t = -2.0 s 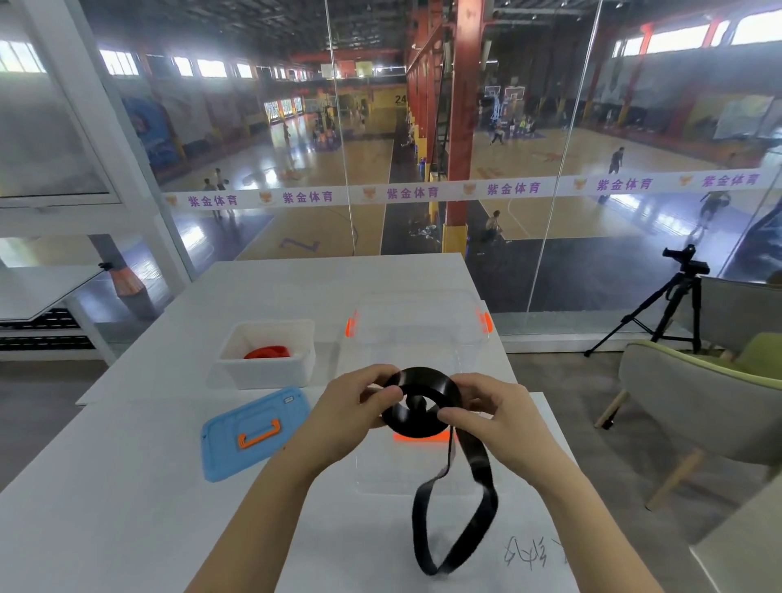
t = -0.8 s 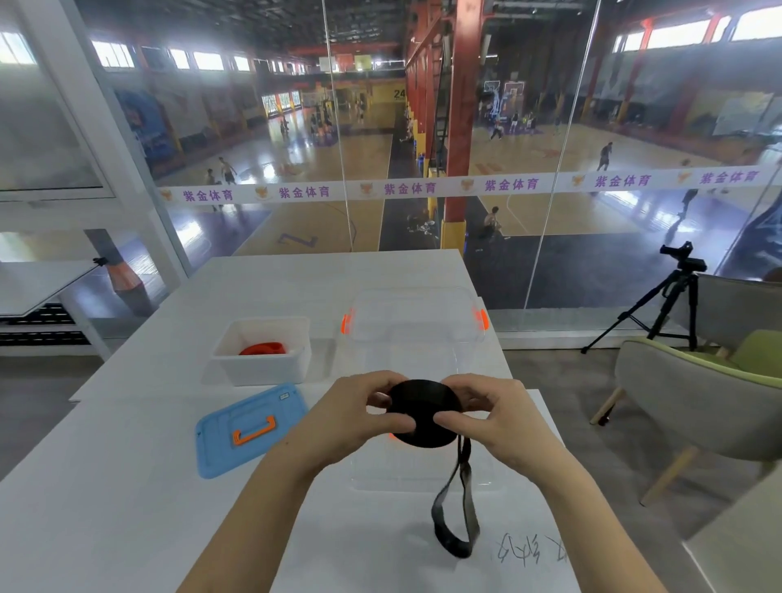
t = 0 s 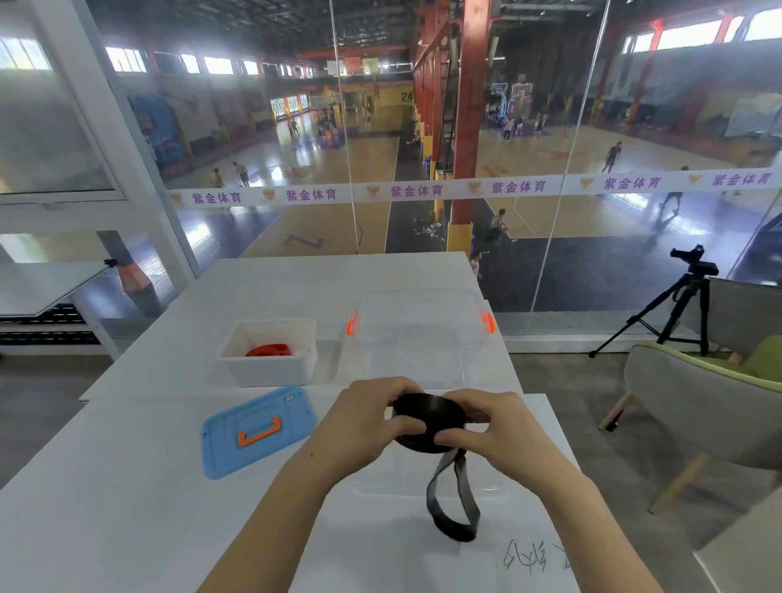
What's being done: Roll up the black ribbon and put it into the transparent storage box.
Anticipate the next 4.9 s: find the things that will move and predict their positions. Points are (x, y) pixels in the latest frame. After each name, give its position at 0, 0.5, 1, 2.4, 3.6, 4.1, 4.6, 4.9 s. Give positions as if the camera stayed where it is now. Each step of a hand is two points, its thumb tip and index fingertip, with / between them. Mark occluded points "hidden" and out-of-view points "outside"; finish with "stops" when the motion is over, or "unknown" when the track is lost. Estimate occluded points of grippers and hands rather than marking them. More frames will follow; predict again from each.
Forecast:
black ribbon: (429, 423) (430, 420) (433, 413) (442, 423) (433, 415) (406, 396) (350, 395) (321, 374)
left hand: (422, 418)/(426, 399) (424, 418)/(430, 386) (411, 416)/(420, 386) (425, 423)/(433, 390) (409, 413)/(409, 384) (376, 387)/(387, 370) (332, 380)/(338, 357) (300, 365)/(314, 356)
right hand: (440, 438)/(434, 411) (446, 429)/(439, 405) (455, 427)/(450, 403) (450, 422)/(445, 400) (458, 416)/(452, 400) (443, 397)/(445, 380) (380, 381)/(378, 367) (348, 354)/(351, 343)

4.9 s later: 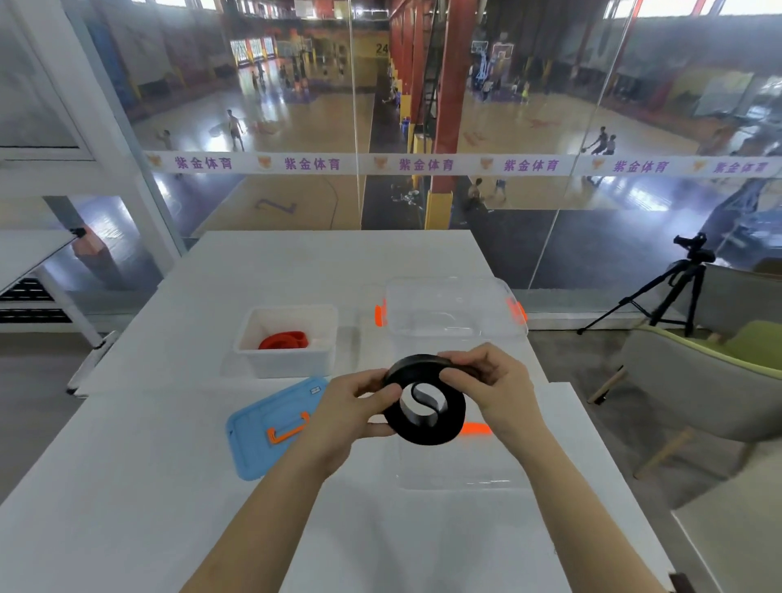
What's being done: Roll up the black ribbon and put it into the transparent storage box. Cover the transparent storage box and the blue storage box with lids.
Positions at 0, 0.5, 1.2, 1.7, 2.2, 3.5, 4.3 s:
black ribbon: (424, 400) (418, 362) (426, 308) (418, 324) (408, 336) stops
left hand: (395, 387)/(407, 377) (391, 353)/(401, 349) (410, 301)/(417, 305) (396, 308)/(381, 292) (398, 312)/(380, 291) (413, 413)/(403, 396) (414, 434)/(386, 416)
right hand: (447, 375)/(452, 364) (446, 349)/(445, 338) (444, 301)/(442, 291) (428, 319)/(429, 312) (420, 332)/(419, 325) (500, 406)/(493, 394) (514, 444)/(525, 430)

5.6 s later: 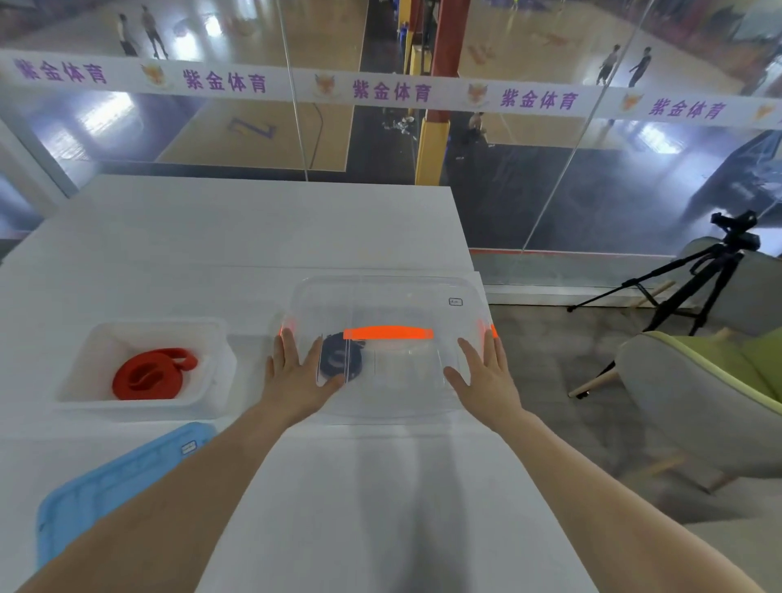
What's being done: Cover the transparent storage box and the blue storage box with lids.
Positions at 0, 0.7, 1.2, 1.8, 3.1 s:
blue lid with orange handle: (122, 495) (122, 495) (122, 495) (115, 520) (137, 362)
left hand: (344, 373)/(318, 334) (253, 439)/(246, 409) (50, 536)/(48, 503) (42, 548)/(40, 524) (92, 398)/(87, 356)
right hand: (447, 366)/(463, 337) (346, 423)/(343, 404) (159, 506)/(171, 475) (152, 507)/(188, 486) (159, 388)/(184, 368)

